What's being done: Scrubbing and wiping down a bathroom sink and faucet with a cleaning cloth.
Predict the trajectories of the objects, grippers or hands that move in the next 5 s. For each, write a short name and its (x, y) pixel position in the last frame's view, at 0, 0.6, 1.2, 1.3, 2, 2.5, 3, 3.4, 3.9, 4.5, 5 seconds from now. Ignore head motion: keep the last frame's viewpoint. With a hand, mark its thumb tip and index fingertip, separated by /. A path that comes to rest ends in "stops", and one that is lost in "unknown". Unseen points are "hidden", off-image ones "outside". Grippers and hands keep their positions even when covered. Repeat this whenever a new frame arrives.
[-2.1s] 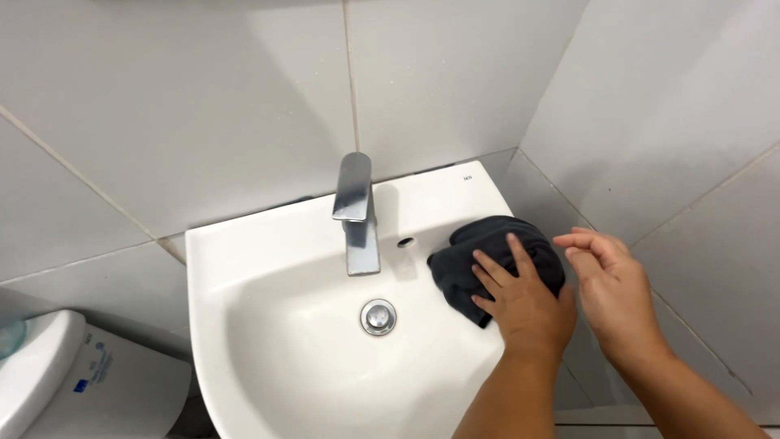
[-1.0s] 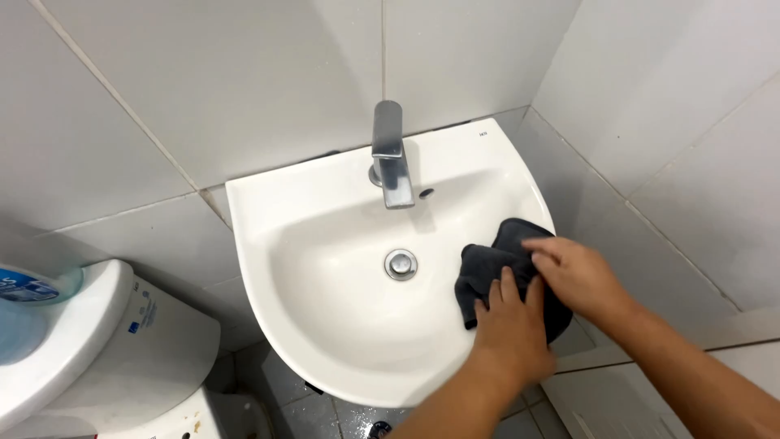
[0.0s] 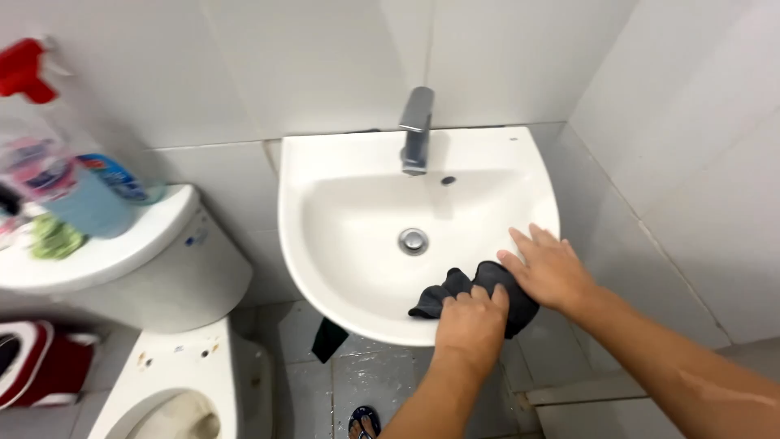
dark grey and blue cleaning cloth: (478, 293) (422, 320) (383, 318) (369, 327) (308, 285) (278, 231) (317, 262) (298, 244) (294, 215) (300, 169) (281, 170)
left hand: (488, 315)/(494, 287) (450, 367)/(441, 331) (392, 365)/(404, 331) (367, 368)/(382, 322) (347, 305)/(339, 292) (294, 248)/(254, 233) (315, 258)/(315, 272) (289, 233)/(313, 228) (290, 210)/(290, 205) (294, 159)/(300, 168) (290, 177)/(277, 172)
right hand: (502, 255)/(514, 230) (441, 288)/(444, 268) (400, 296)/(412, 271) (393, 296)/(407, 270) (381, 293)/(391, 272) (355, 299)/(367, 267) (366, 305)/(378, 274) (367, 301)/(375, 266) (340, 300)/(325, 266) (313, 271)/(307, 247) (314, 273)/(310, 247)

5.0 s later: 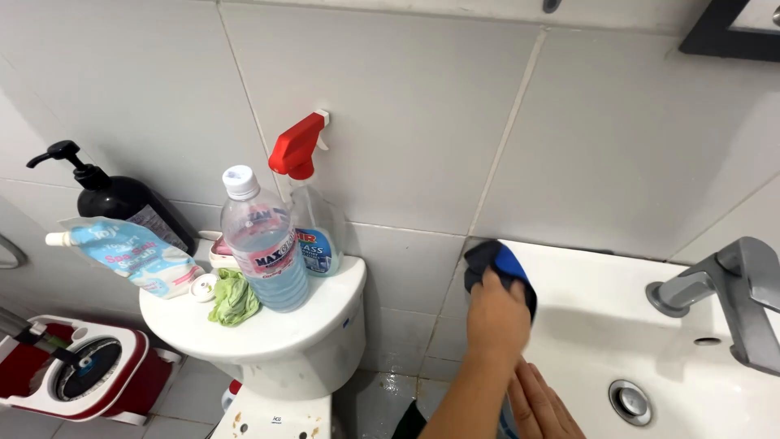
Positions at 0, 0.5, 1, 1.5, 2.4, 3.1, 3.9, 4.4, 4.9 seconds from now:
dark grey and blue cleaning cloth: (500, 268) (495, 355) (497, 278) (540, 275) (604, 260) (560, 279) (538, 259) (565, 256) (534, 256)
left hand: (518, 285)/(487, 266) (485, 320)/(511, 359) (510, 295)/(497, 269) (595, 299)/(580, 263) (516, 329)/(485, 290) (518, 328)/(478, 287) (516, 328)/(481, 289) (517, 326)/(484, 284) (513, 322)/(477, 279)
right hand: (514, 407)/(511, 370) (517, 414)/(514, 366) (503, 422)/(521, 355) (549, 404)/(557, 371) (556, 263)/(589, 241) (588, 229)/(571, 245) (498, 261)/(503, 242) (536, 259)/(540, 245) (525, 258)/(511, 242)

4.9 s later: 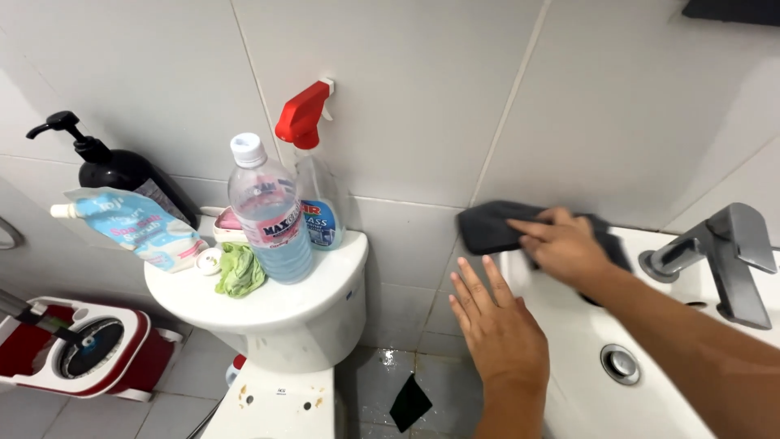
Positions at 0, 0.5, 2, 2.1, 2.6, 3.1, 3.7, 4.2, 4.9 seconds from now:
dark grey and blue cleaning cloth: (536, 238) (543, 349) (551, 256) (539, 253) (603, 273) (604, 264) (671, 328) (703, 294) (723, 322)
left hand: (516, 301)/(482, 259) (532, 366)/(528, 298) (532, 313)/(495, 263) (525, 311)/(495, 260) (531, 315)/(500, 257) (528, 326)/(499, 271) (565, 350)/(588, 288) (577, 344)/(581, 285) (578, 348)/(583, 289)
right hand: (527, 240)/(513, 224) (517, 341)/(504, 331) (521, 248)/(517, 232) (519, 251)/(505, 236) (609, 303)/(593, 248) (610, 269)/(597, 240) (701, 336)/(703, 307) (749, 264)/(717, 250) outside/(760, 304)

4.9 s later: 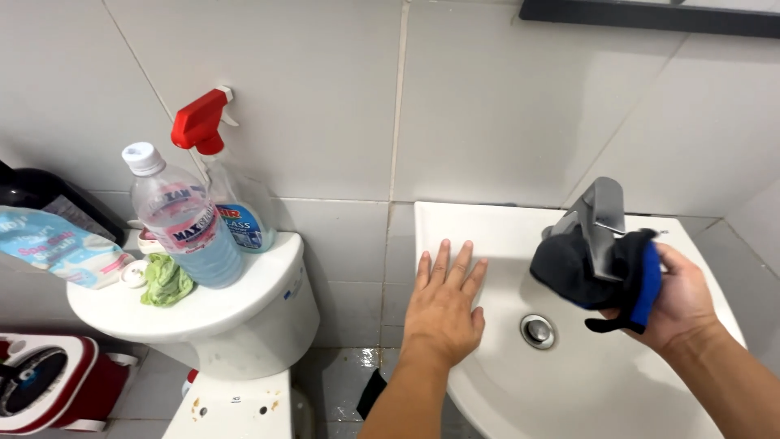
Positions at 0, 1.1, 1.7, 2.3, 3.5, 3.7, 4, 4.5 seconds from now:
dark grey and blue cleaning cloth: (600, 276) (557, 216) (576, 230) (586, 250) (583, 222) (596, 215) (616, 223) (627, 271)
left hand: (479, 310)/(482, 258) (485, 310)/(483, 260) (488, 312)/(486, 254) (492, 313)/(483, 254) (491, 307)/(482, 250) (494, 305)/(483, 251) (495, 303)/(483, 249) (487, 299)/(479, 249)
right hand: (648, 254)/(624, 256) (595, 196)/(579, 190) (584, 196)/(581, 179) (589, 201)/(609, 172) (604, 165)/(590, 179) (629, 170)/(604, 185) (609, 181)/(596, 187) (585, 221)/(583, 214)

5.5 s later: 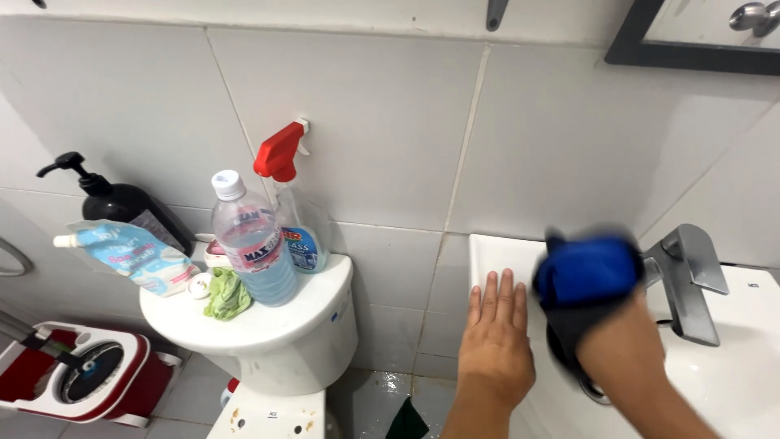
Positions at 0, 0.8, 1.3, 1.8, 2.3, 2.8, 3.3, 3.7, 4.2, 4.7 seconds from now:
dark grey and blue cleaning cloth: (585, 293) (583, 273) (532, 266) (509, 253) (489, 313) (493, 279) (491, 315) (519, 382) (520, 377) (500, 308)
left hand: (523, 337)/(517, 283) (514, 329)/(510, 273) (508, 330)/(517, 272) (502, 325)/(485, 266) (477, 347)/(443, 296) (472, 345)/(435, 307) (470, 345)/(457, 300) (496, 398)/(509, 348) (490, 406)/(478, 348) (456, 357)/(446, 311)
right hand: (570, 296)/(594, 254) (550, 290)/(567, 259) (525, 291)/(518, 258) (481, 281)/(471, 251) (446, 367)/(439, 329) (455, 316)/(458, 259) (467, 363)/(468, 302) (494, 427)/(500, 343) (492, 404)/(508, 380) (465, 320)/(512, 303)

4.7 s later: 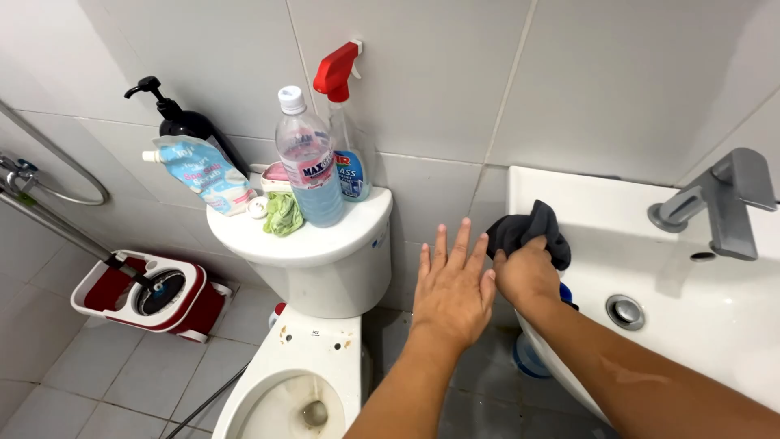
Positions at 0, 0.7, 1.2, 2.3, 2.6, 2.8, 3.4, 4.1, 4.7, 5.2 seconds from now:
dark grey and blue cleaning cloth: (533, 244) (546, 301) (529, 265) (552, 306) (572, 337) (583, 363) (631, 400) (721, 435) outside outside
left hand: (489, 274)/(482, 235) (507, 304)/(519, 257) (482, 296)/(475, 236) (499, 317)/(536, 270) (524, 344)/(552, 297) (549, 376)/(567, 318) (583, 437)/(596, 363) outside/(663, 403) outside/(643, 340) outside/(666, 370)
right hand: (497, 253)/(544, 241) (524, 347)/(539, 275) (498, 305)/(501, 243) (532, 352)/(543, 271) (549, 387)/(552, 301) (560, 407)/(556, 327) outside/(595, 395) outside/(653, 422) (776, 384)/(723, 411) outside/(747, 388)

